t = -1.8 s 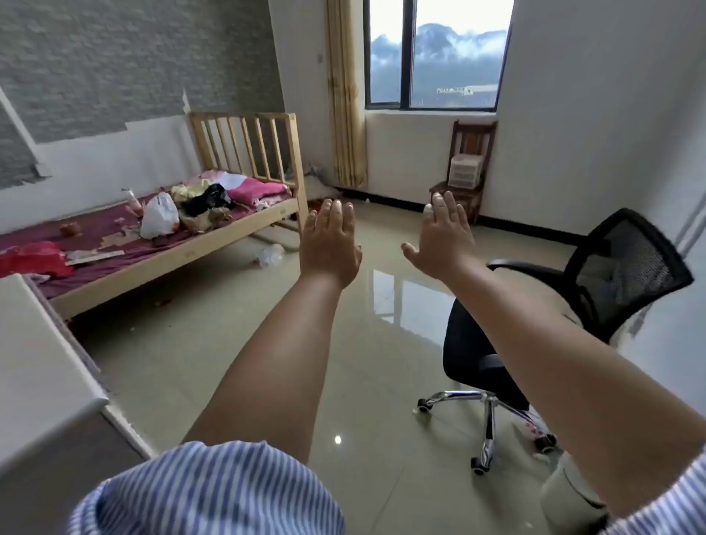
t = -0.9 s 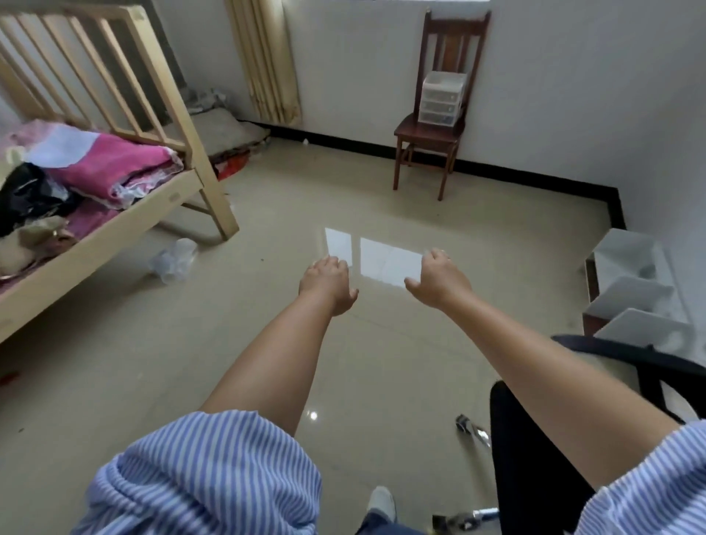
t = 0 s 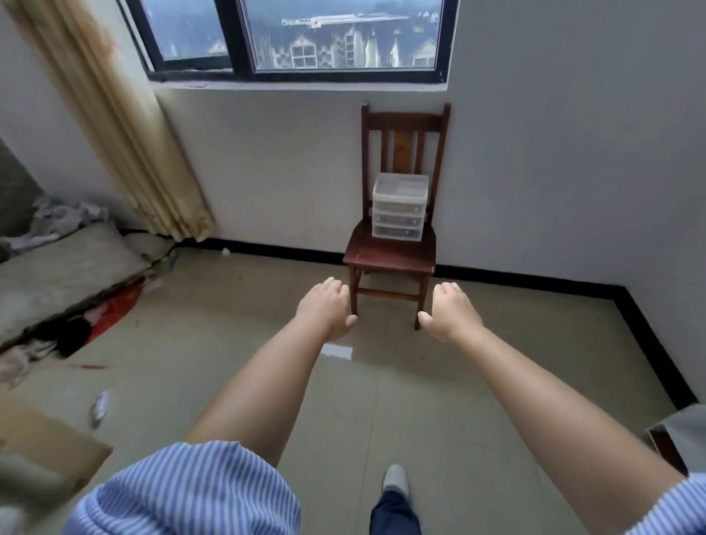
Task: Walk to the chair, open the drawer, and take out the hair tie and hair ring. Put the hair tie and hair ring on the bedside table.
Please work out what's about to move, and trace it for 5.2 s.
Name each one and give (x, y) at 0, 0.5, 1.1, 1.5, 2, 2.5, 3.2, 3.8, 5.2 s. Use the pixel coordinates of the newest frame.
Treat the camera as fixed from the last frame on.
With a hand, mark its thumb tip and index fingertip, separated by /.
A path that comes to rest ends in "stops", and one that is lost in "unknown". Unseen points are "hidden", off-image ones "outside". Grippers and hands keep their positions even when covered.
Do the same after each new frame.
whitish scrunchie: hidden hidden hidden hidden (384, 214) (390, 207) (379, 194) (479, 158) hidden
yellow hair tie: hidden hidden hidden hidden (411, 207) (399, 208) (399, 202) (493, 166) hidden
left hand: (355, 313)/(343, 287) (366, 201)/(360, 191) (381, 193)/(380, 186) (381, 203)/(377, 194) (378, 220)/(379, 220) (388, 207)/(386, 210) (377, 191)/(375, 196) (483, 156)/(477, 163) unknown
right hand: (421, 313)/(437, 297) (406, 202)/(416, 202) (395, 205)/(397, 209) (398, 215)/(399, 211) (397, 217)/(396, 220) (402, 212)/(401, 216) (399, 207)/(397, 210) (500, 166)/(504, 171) unknown

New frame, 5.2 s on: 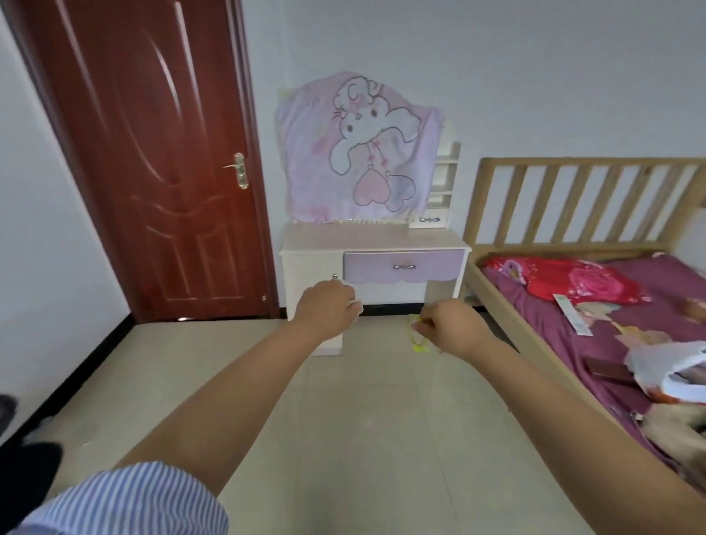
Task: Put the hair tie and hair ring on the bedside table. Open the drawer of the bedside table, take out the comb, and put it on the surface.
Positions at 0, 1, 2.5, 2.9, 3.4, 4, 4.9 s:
whitish scrunchie: (355, 307) (312, 226) (301, 240) stops
yellow hair tie: (419, 335) (344, 224) (321, 238) stops
wooden drawer with lilac front: (403, 266) (403, 266) (403, 266) (408, 268) (410, 273) (407, 284) (407, 284)
teal tail comb: hidden hidden hidden hidden (386, 267) (381, 280) (367, 239)
teal wide-tooth comb: hidden hidden hidden hidden (400, 276) (396, 278) (389, 241)
left hand: (355, 299)/(344, 308) (312, 217)/(310, 223) (371, 259)/(363, 250) (376, 262)/(371, 254) (380, 281)/(378, 274) (372, 283)/(371, 283) (358, 245)/(355, 251)
right hand: (413, 318)/(439, 335) (347, 218)/(347, 223) (405, 272)/(406, 266) (402, 271)/(403, 271) (408, 286)/(408, 286) (398, 275)/(396, 277) (382, 242)/(380, 247)

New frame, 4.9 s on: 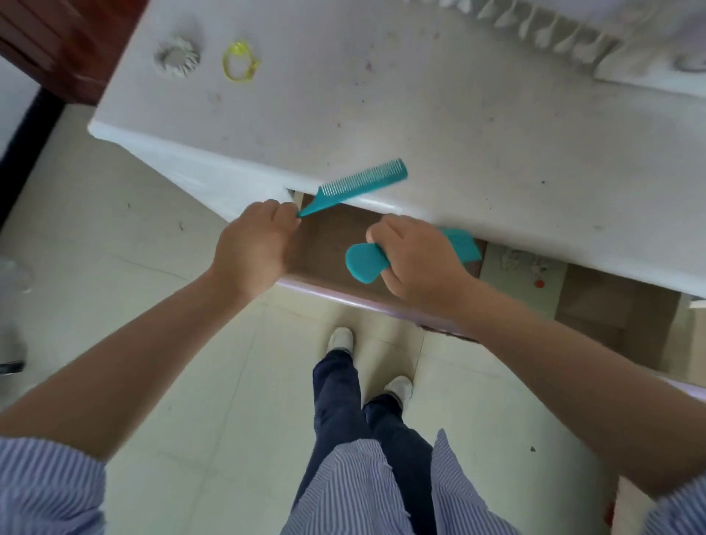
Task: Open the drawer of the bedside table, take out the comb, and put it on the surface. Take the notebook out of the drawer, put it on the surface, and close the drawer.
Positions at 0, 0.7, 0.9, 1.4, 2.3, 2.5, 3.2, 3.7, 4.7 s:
teal tail comb: (336, 193) (315, 74) (315, 72) (315, 89) stops
teal wide-tooth comb: (417, 254) (383, 104) (373, 101) stops
pale green notebook: (523, 282) (523, 282) (523, 282) (523, 282) (498, 284) (497, 283) (463, 288) (372, 225) (507, 158)
left hand: (283, 225)/(279, 236) (291, 109)/(288, 107) (290, 113)/(288, 112) (347, 207)/(351, 193) (464, 292)/(455, 295) (470, 291)/(470, 302) (422, 305)/(426, 307) (330, 293)/(314, 263) (433, 315)/(431, 257)
right hand: (376, 257)/(375, 255) (376, 140)/(359, 122) (366, 124)/(336, 95) (467, 253)/(470, 252) (523, 303)/(521, 306) (529, 310)/(519, 308) (490, 314)/(505, 323) (434, 255)/(425, 252) (523, 382)/(528, 306)

